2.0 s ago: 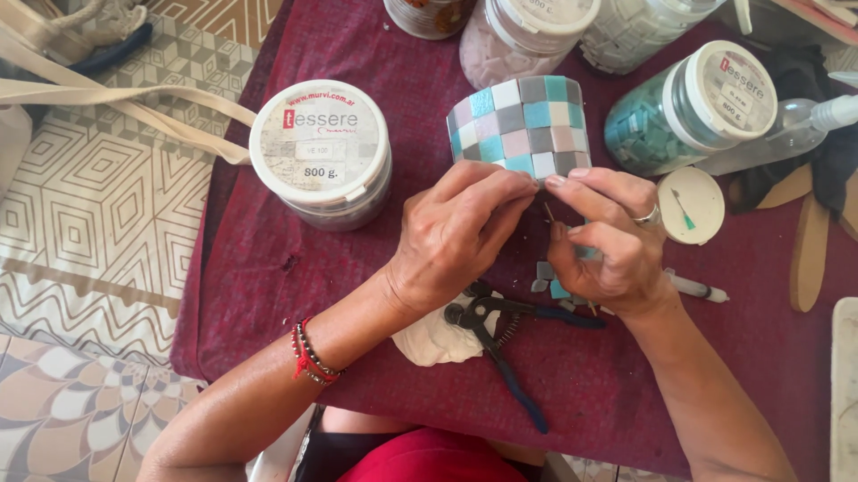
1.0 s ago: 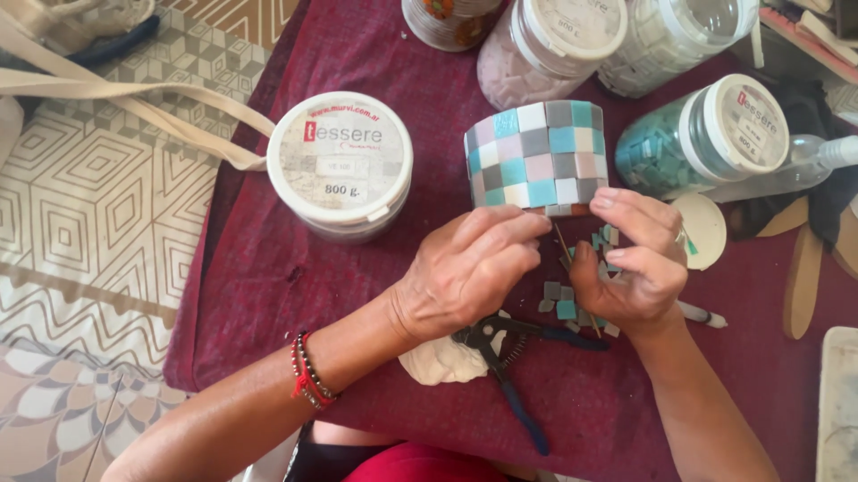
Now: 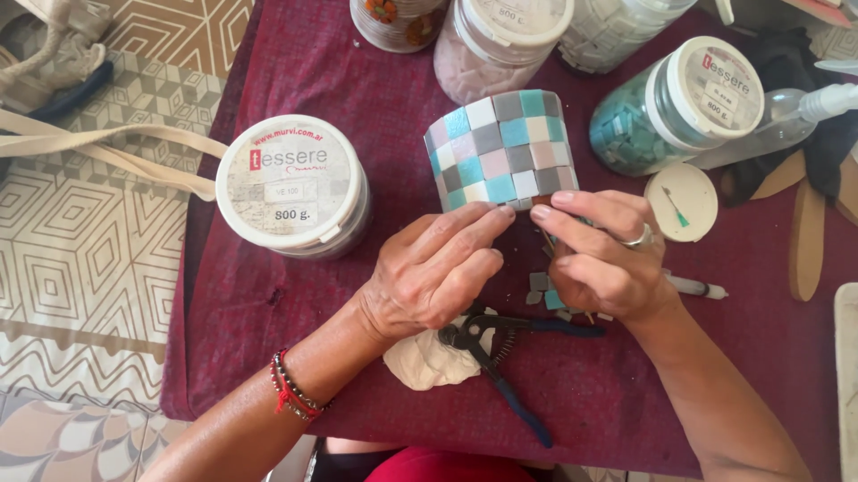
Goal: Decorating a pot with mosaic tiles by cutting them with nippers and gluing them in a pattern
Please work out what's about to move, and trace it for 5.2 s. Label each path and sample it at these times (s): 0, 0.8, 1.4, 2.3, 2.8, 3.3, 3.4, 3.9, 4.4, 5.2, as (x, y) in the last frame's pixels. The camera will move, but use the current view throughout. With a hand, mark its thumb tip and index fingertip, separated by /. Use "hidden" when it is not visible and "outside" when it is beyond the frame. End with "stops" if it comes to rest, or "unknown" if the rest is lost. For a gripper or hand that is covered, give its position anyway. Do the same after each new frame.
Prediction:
blue-handled tile nippers: (493, 347) (493, 347) (521, 373) (739, 279) (566, 304) (551, 310) (546, 312) (544, 313) (543, 311) (547, 328)
small grey mosaic tile: hidden hidden hidden (580, 303) (474, 259) (499, 277) (501, 280) (506, 289) (505, 288) (517, 296)
left hand: (492, 267)/(496, 260) (582, 354)/(584, 348) (558, 312)/(556, 325) (570, 320)/(569, 310) (474, 276)/(480, 248) (501, 286)/(494, 269) (501, 285)/(496, 273) (509, 292)/(504, 292) (509, 287)/(505, 289) (520, 306)/(515, 299)
right hand: (552, 236)/(554, 262) (535, 430)/(575, 365) (553, 423)/(586, 352) (693, 336)/(753, 291) (589, 431)/(555, 387) (573, 427)/(523, 387) (568, 435)/(517, 388) (568, 426)/(524, 384) (563, 415)/(524, 383) (579, 445)/(556, 426)

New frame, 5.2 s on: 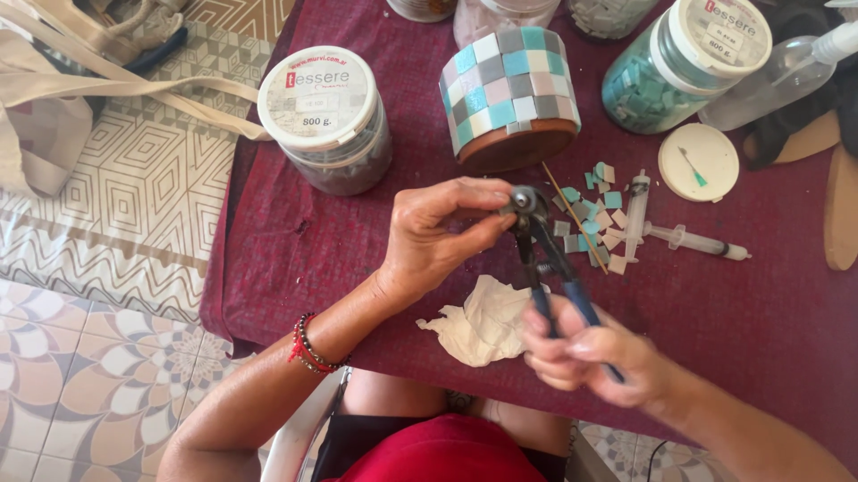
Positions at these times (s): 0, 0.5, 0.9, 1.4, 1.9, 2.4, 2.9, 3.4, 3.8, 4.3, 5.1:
blue-handled tile nippers: (546, 261) (550, 263) (543, 268) (545, 266) (544, 266) (547, 266) (546, 268) (549, 270) (550, 267) (535, 278) (517, 291)
small grey mosaic tile: (508, 208) (508, 206) (506, 205) (507, 207) (507, 206) (508, 206) (507, 206) (508, 209) (503, 203) (462, 170) (486, 180)
left hand: (512, 219)/(505, 207) (509, 224)/(503, 204) (507, 222)/(502, 205) (509, 226)/(505, 203) (508, 222)/(503, 209) (509, 220)/(506, 209) (508, 221)/(506, 210) (508, 225)/(508, 207) (501, 219)/(496, 202) (465, 181)/(458, 155) (483, 190)/(491, 158)
right hand: (565, 353)/(545, 340) (562, 352)/(536, 339) (565, 363)/(512, 331) (564, 359)/(534, 337) (568, 360)/(531, 341) (568, 361)/(540, 340) (560, 359)/(549, 342) (562, 363)/(552, 345) (580, 359)/(556, 346) (562, 350)/(530, 330) (549, 360)/(566, 260)

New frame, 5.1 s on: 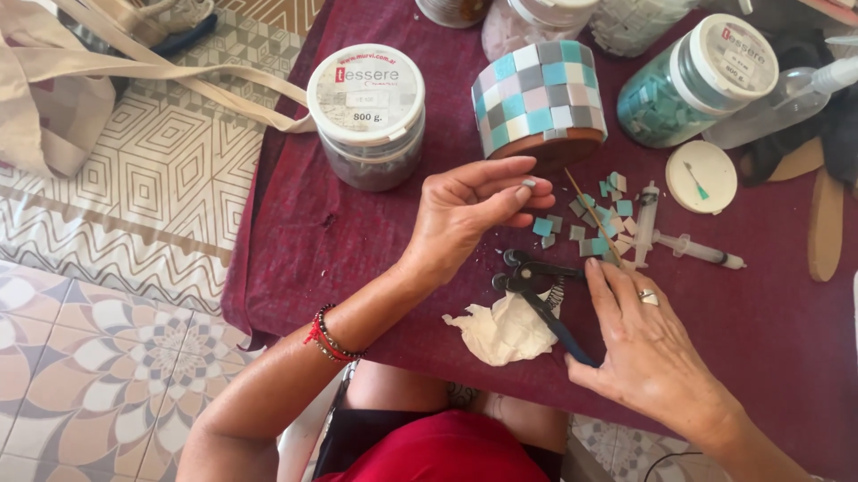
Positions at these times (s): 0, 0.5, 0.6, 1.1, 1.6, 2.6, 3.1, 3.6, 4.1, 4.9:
plastic syringe with white glue: (698, 250) (698, 250) (688, 250) (708, 255) (468, 178) (490, 111) (487, 113) (613, 152) (633, 152) (624, 114)
small grey mosaic tile: (528, 183) (523, 178) (520, 172) (488, 163) (466, 196) (480, 218) (503, 189) (533, 151) (532, 142) (537, 139)
left hand: (527, 193)/(533, 163) (521, 189)/(524, 171) (516, 186)/(516, 169) (488, 172)/(485, 164) (462, 192)/(461, 185) (471, 205)/(475, 207) (471, 208)/(474, 209) (528, 145)/(525, 118) (524, 137)/(526, 112) (532, 127)/(528, 119)
right hand: (568, 358)/(591, 262) (706, 284)/(696, 239) (717, 279)/(705, 237) (706, 246)/(693, 223) (412, 279)/(441, 252) (433, 202)/(443, 190) (439, 207)/(444, 200) (556, 270)/(568, 222) (576, 186)/(612, 179) (569, 163)/(621, 123)

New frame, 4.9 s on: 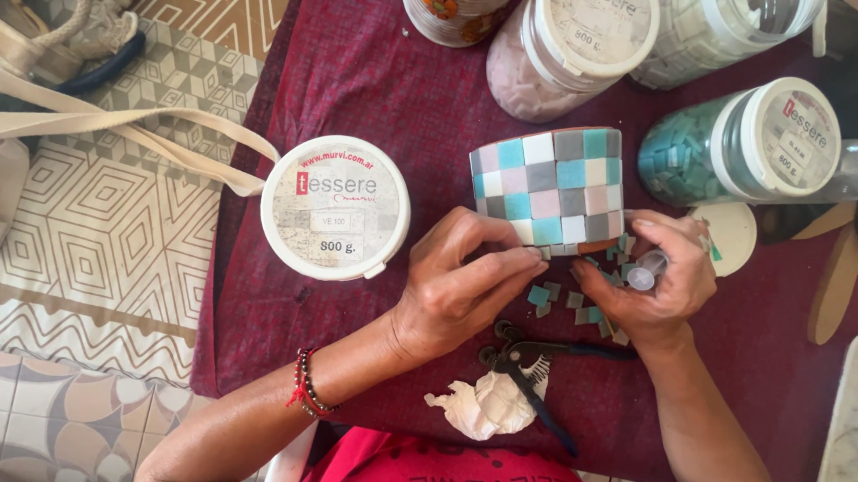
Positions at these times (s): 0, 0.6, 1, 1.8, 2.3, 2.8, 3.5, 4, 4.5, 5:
mosaic-tiled terracotta pot: (547, 191) (547, 191) (547, 191) (547, 191) (547, 191) (557, 208) (570, 205) (563, 195) stops
plastic syringe with white glue: (652, 265) (649, 269) (650, 268) (645, 270) (654, 300) (664, 314) (666, 302) (691, 299) (667, 324) (647, 346)
left hand: (538, 262)/(534, 255) (530, 265)/(543, 259) (532, 265)/(531, 234) (535, 258)/(515, 233) (531, 261)/(478, 158) (541, 268)/(522, 205) (563, 259)/(531, 197) (562, 250)/(521, 164) (455, 283)/(503, 182) (445, 366)/(484, 339)
right hand: (578, 259)/(644, 226) (582, 256)/(643, 229) (589, 249)/(649, 237) (597, 244)/(651, 247) (593, 261)/(652, 255) (622, 263)/(641, 259) (595, 259)/(591, 260) (621, 244)/(634, 243) (539, 319)/(518, 313) (575, 333)/(576, 316)

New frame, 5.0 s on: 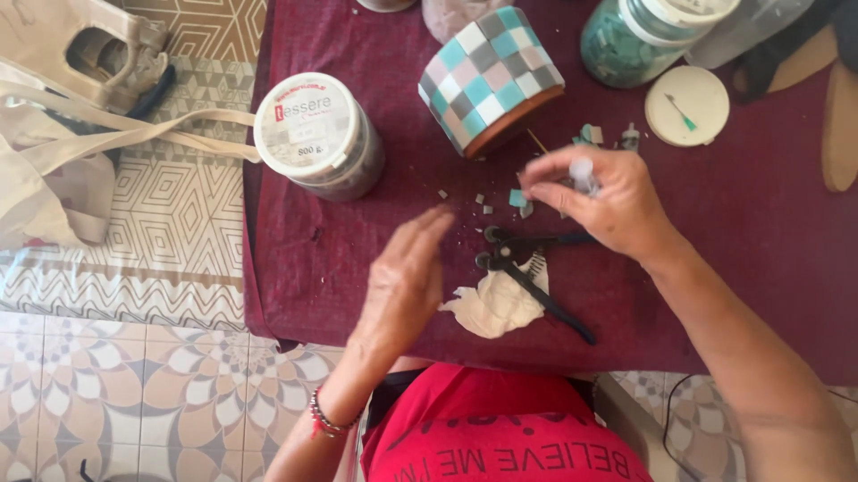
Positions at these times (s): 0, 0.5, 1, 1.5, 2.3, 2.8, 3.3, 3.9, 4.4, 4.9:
crumpled white tissue: (497, 301) (507, 291) (474, 219) (475, 221) (474, 280) (447, 234) (528, 248) (587, 102) (558, 118) (554, 141)
plastic syringe with white glue: (583, 175) (616, 196) (595, 202) (508, 244) (509, 289) (541, 242) (678, 163) (670, 169) stops
left hand: (429, 252)/(453, 217) (502, 297)/(489, 300) (456, 231)/(467, 215) (446, 250)/(444, 208) (458, 276)/(455, 273) (419, 222)/(424, 225) (509, 243)/(494, 250) (519, 160)/(419, 45) (491, 149)/(398, 65) (494, 143)/(409, 69)
right hand: (534, 197)/(529, 180) (618, 170)/(583, 157) (633, 189)/(627, 181) (530, 266)/(532, 251) (535, 304)/(521, 315) (569, 267)/(581, 279) (655, 221)/(684, 176) (602, 91)/(586, 76) (555, 102)/(551, 105) (541, 129)/(540, 128)

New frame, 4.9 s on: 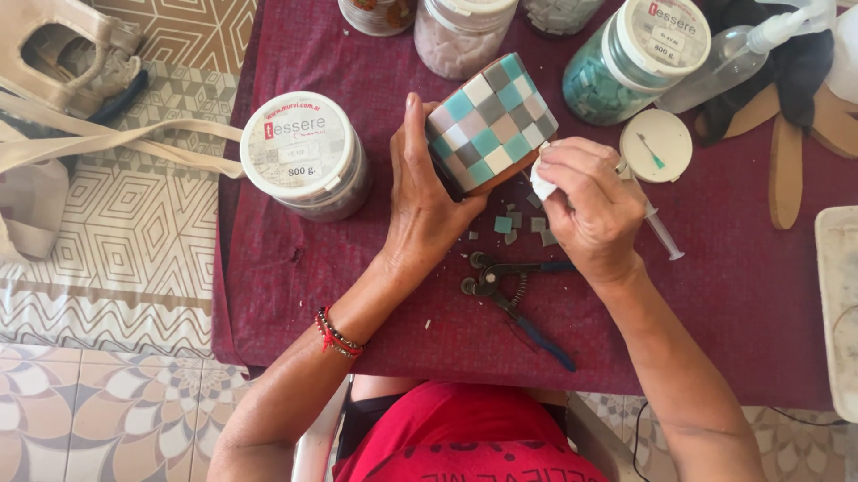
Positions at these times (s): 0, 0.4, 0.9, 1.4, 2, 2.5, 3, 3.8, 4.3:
mosaic-tiled terracotta pot: (489, 126) (492, 129) (493, 130) (500, 134) stops
crumpled white tissue: (543, 177) (536, 190) (523, 204) (589, 177) (543, 203) (562, 189) (536, 216) (532, 250) (554, 231)
left hand: (484, 175)/(409, 101) (486, 177)/(413, 105) (484, 178)/(413, 108) (485, 181)/(423, 112) (484, 183)/(428, 120) (484, 183)/(428, 119) (484, 185)/(430, 121) (484, 186)/(432, 119) (483, 190)/(436, 115)
right hand: (534, 166)/(535, 165) (527, 175)/(527, 179) (518, 183)/(513, 192) (582, 166)/(586, 172) (534, 189)/(538, 189) (549, 171)/(555, 173) (538, 193)/(535, 199) (525, 242)/(528, 243) (537, 233)/(543, 228)

